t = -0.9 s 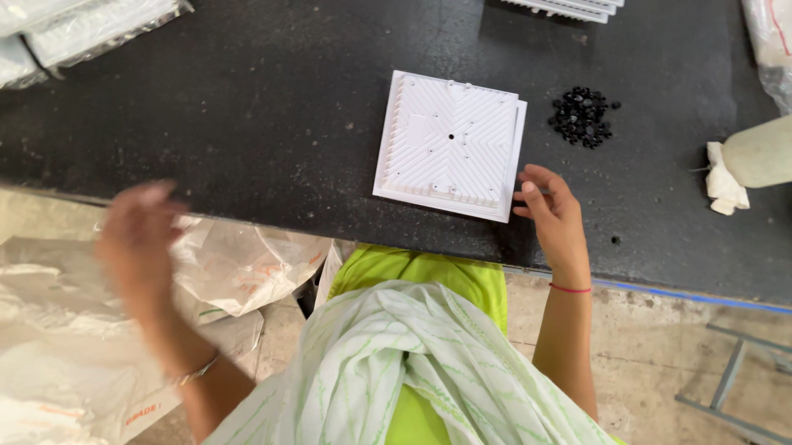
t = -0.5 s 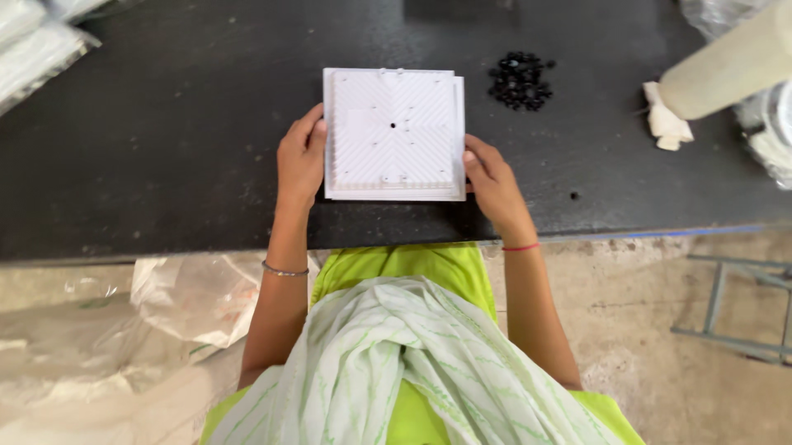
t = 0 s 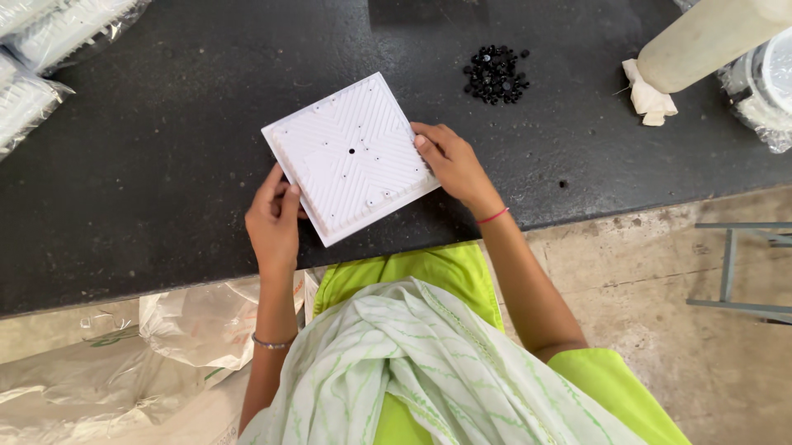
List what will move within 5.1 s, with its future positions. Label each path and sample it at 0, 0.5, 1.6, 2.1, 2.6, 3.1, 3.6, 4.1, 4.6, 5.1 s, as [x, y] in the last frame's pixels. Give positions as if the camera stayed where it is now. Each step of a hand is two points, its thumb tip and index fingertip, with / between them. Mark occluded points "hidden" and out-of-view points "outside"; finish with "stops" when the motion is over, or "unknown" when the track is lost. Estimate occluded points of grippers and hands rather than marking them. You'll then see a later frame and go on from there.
white square ribbed light housing: [351, 153] [349, 156] [339, 154] [337, 153] [339, 157] [340, 152] [341, 151] [347, 156] [385, 142] [374, 89]
small black grommet: hidden hidden [340, 147] [334, 148] [344, 149] [346, 150] [347, 151] [349, 152] [380, 140] [375, 91]
left hand: [294, 188]/[285, 165] [293, 192]/[279, 167] [293, 187]/[273, 163] [291, 187]/[270, 164] [288, 190]/[269, 167] [288, 185]/[268, 163] [289, 183]/[270, 160] [309, 200]/[302, 186] [322, 165]/[317, 156] [299, 121]/[292, 105]
right hand: [419, 141]/[412, 128] [469, 92]/[467, 81] [348, 152]/[338, 143] [341, 151]/[328, 138] [347, 149]/[301, 80] [355, 148]/[306, 80] [352, 146]/[300, 74] [435, 122]/[428, 121] [458, 110]/[444, 124] [450, 71]/[430, 77]

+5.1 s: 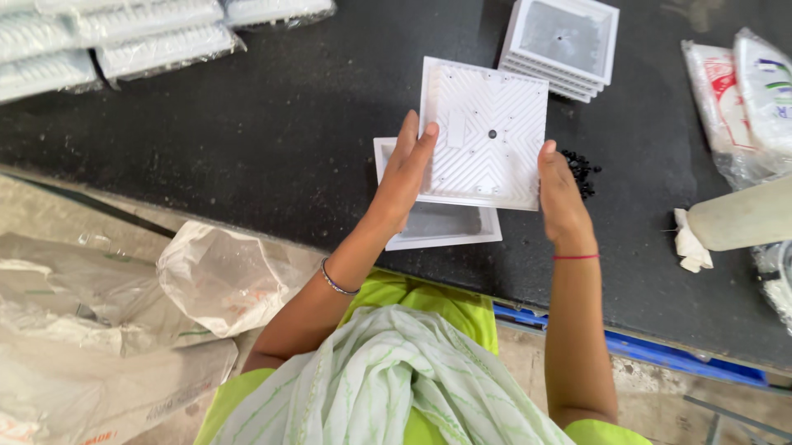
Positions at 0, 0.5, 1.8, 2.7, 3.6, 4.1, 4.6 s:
white square ribbed light housing: [485, 133] [489, 150] [438, 144] [431, 147] [432, 154] [488, 95] [565, 7]
small black grommet: [493, 133] [489, 151] [443, 147] [437, 150] [434, 156] hidden hidden
left hand: [431, 128]/[412, 119] [381, 142]/[414, 117] [377, 154]/[376, 122] [374, 159]/[371, 125] [377, 161]/[375, 129] [354, 183]/[335, 150] [359, 191]/[347, 168]
right hand: [552, 145]/[526, 145] [611, 157]/[565, 120] [538, 193]/[515, 173] [497, 210]/[485, 191] [490, 215]/[480, 197] [542, 159]/[526, 149] [609, 28]/[593, 26]

